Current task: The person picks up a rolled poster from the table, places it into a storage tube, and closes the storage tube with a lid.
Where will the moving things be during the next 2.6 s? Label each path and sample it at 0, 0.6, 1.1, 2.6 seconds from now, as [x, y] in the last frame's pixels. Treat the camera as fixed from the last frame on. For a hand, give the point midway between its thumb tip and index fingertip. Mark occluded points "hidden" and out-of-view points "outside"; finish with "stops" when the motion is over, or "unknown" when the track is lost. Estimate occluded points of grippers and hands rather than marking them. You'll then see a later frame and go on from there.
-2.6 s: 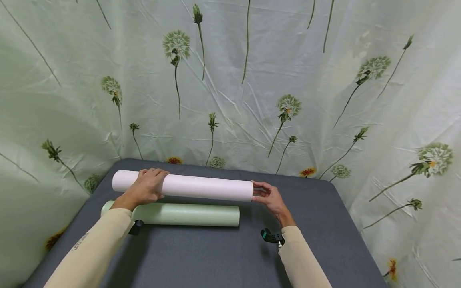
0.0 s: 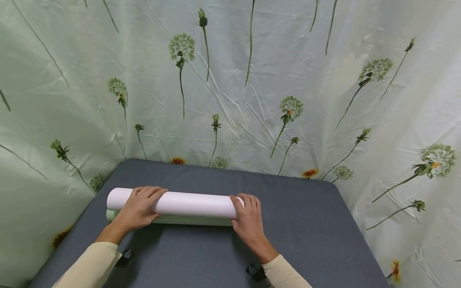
pale pink storage tube: [176, 203] [171, 221] [170, 229] [172, 233]
left hand: [160, 205] [155, 224] [154, 232] [161, 235]
right hand: [229, 210] [226, 225] [225, 234] [223, 238]

